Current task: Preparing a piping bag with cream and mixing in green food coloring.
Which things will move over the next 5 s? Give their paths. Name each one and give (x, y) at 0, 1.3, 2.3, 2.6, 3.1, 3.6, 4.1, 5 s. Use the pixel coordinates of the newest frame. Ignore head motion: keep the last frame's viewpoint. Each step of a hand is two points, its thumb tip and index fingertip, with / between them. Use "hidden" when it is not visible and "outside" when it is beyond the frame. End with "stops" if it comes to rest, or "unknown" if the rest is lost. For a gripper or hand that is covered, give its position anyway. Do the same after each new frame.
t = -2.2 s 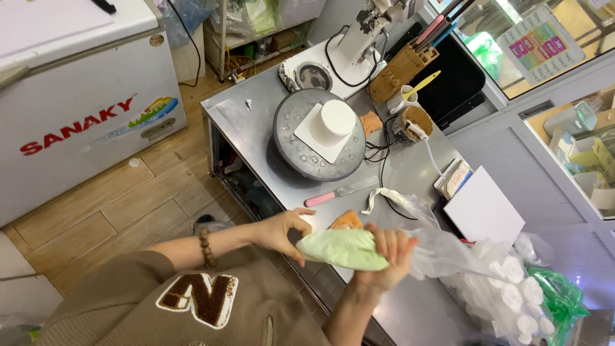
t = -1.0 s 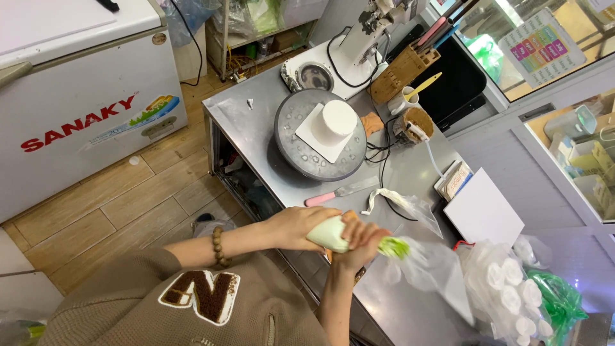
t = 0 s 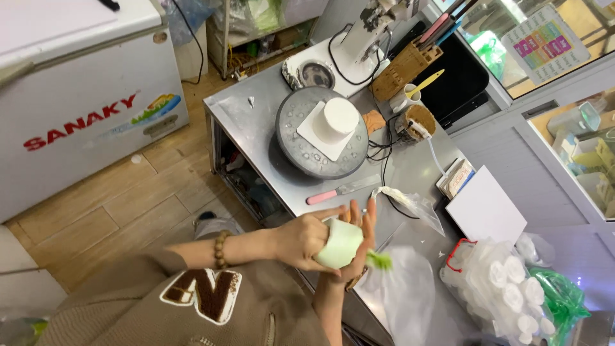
clear piping bag of green cream: (341, 246) (357, 265) (337, 298) (356, 338) outside outside outside outside
left hand: (335, 282)/(335, 264) (339, 283)/(357, 244) (345, 279)/(350, 272) (348, 276)/(352, 272) outside/(355, 341) outside (359, 341)/outside outside
right hand: (373, 250)/(369, 221) (410, 270)/(387, 268) (335, 294)/(338, 285) outside/(354, 343) outside outside outside outside

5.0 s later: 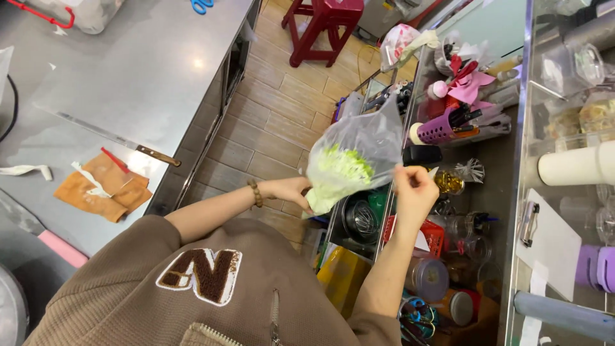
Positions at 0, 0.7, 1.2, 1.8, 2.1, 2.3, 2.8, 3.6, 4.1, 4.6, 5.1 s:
clear piping bag of green cream: (341, 168) (339, 130) (304, 168) (322, 196) (317, 190) (320, 192) (321, 195) (321, 184) (326, 170) (367, 144) (297, 203)
gray squeeze bottle of green food coloring: (572, 315) (572, 315) (572, 315) (402, 248) (362, 227) (363, 227) (362, 230) (379, 230) (604, 332) (578, 310) (578, 310)
left hand: (311, 210)/(325, 195) (317, 191)/(322, 151) (299, 197)/(301, 164) (298, 207)/(307, 178) (295, 207)/(305, 179) (295, 207)/(305, 181) (294, 210)/(305, 187) (300, 213)/(310, 187) (307, 224)/(314, 196) (336, 197)/(344, 166) (313, 207)/(323, 188)
right hand: (399, 166)/(398, 175) (449, 175)/(451, 174) (558, 315)/outside (397, 262)/(417, 232) (368, 246)/(374, 212) (368, 245)/(374, 209) (371, 250)/(373, 214) (371, 245)/(390, 213) (557, 304)/(611, 327) (470, 256)/(517, 270) (298, 216)/(299, 179)

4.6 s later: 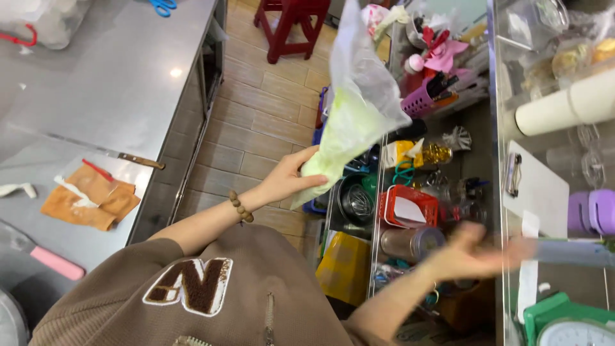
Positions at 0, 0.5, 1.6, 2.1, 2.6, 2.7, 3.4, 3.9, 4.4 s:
clear piping bag of green cream: (348, 125) (289, 192) (206, 124) (210, 130) (188, 171) (181, 179) (171, 179) (161, 173) (176, 196)
left hand: (324, 179)/(329, 149) (303, 192)/(311, 173) (179, 190)/(139, 175) (127, 202)/(108, 197) (226, 234)/(196, 191) (224, 225)/(193, 185) (207, 196)/(192, 173) (199, 186)/(176, 169) (179, 193)/(173, 184)
right hand: (459, 221)/(504, 228) (291, 206)/(288, 170) (255, 61)/(238, 91) (279, 52)/(260, 95) (223, 129)/(176, 127) (205, 143)/(162, 133) (206, 157)/(162, 125) (203, 157)/(166, 119) (169, 187)/(107, 167)

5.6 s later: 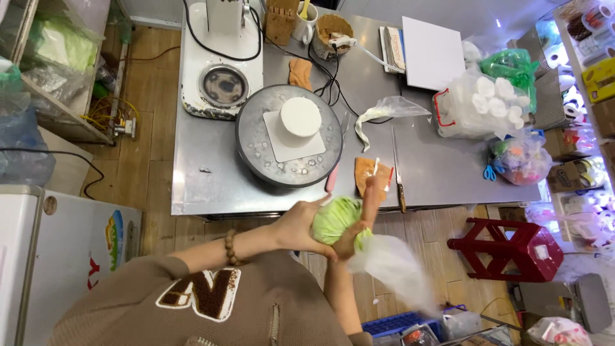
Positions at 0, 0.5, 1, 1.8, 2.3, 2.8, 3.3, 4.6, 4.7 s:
clear piping bag of green cream: (339, 223) (347, 225) (353, 217) (343, 232) (331, 203) (311, 205) (339, 199) (348, 234) (356, 235)
left hand: (332, 248)/(334, 220) (334, 246)/(335, 237) (336, 244)/(353, 215) (326, 266)/(338, 246) (334, 233)/(335, 210) (320, 203)/(327, 196) (339, 219)/(340, 192) (341, 265)/(335, 244) (341, 266)/(348, 241)
right hand: (371, 227)/(377, 184) (374, 225)/(381, 187) (375, 220)/(387, 190) (395, 226)/(394, 190) (367, 205)/(374, 172) (323, 205)/(309, 177) (367, 195)/(373, 167) (361, 210)/(370, 182) (361, 215)/(374, 190)

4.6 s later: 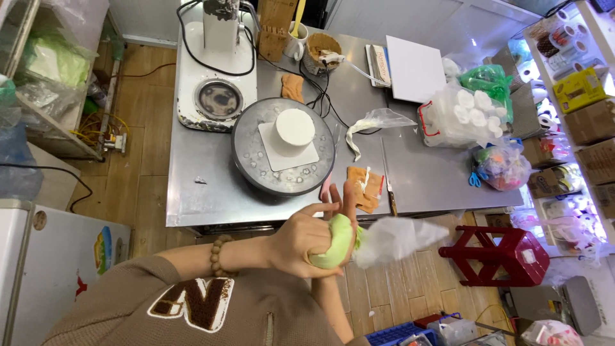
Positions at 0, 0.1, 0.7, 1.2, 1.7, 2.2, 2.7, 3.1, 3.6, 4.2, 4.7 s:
clear piping bag of green cream: (339, 242) (347, 243) (350, 225) (355, 226) (370, 233) (329, 198) (305, 242) (305, 211) (319, 225) (343, 222) (339, 210)
left hand: (334, 273)/(327, 254) (334, 274)/(339, 249) (336, 255)/(357, 222) (342, 256)/(361, 228) (320, 257)/(329, 233) (327, 223)/(330, 193) (310, 238)/(320, 227) (298, 179)/(306, 177) (330, 225)/(331, 220) (309, 197)/(308, 195) (324, 230)/(325, 194)
right hand: (350, 217)/(357, 191) (351, 223)/(362, 198) (374, 232)/(384, 197) (364, 222)/(385, 196) (422, 241)/(427, 210) (340, 205)/(341, 182) (311, 222)/(302, 202) (328, 232)/(328, 205) (329, 230)/(332, 201) (400, 216)/(379, 238) (378, 200)/(354, 213)

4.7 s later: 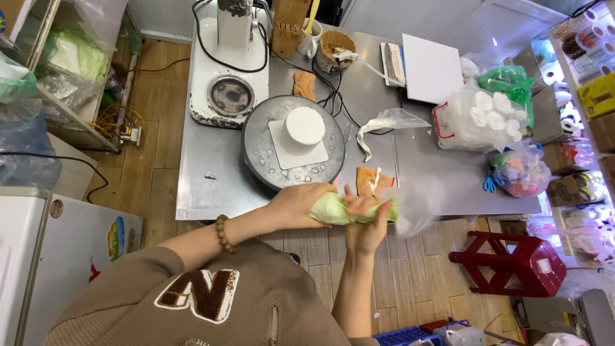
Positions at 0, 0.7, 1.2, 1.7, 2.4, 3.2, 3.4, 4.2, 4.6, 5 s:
clear piping bag of green cream: (348, 210) (365, 220) (365, 222) (348, 226) (357, 240) (337, 218) (360, 233) (358, 213) (365, 228) (379, 243)
left hand: (331, 229)/(334, 193) (333, 222)/(333, 191) (330, 210)/(333, 205) (332, 255)/(339, 236) (317, 275)/(319, 252) (325, 208)/(330, 198) (350, 268)/(351, 250) (344, 257)/(365, 216) (347, 261)/(346, 241) (354, 285)/(371, 253)
right hand: (388, 203)/(363, 215) (435, 232)/(399, 239) (428, 252)/(397, 238) (402, 232)/(374, 219) (422, 236)/(407, 194) (341, 240)/(338, 205) (371, 206)/(380, 176) (376, 207)/(383, 179) (393, 219)/(407, 189) (430, 236)/(435, 199)

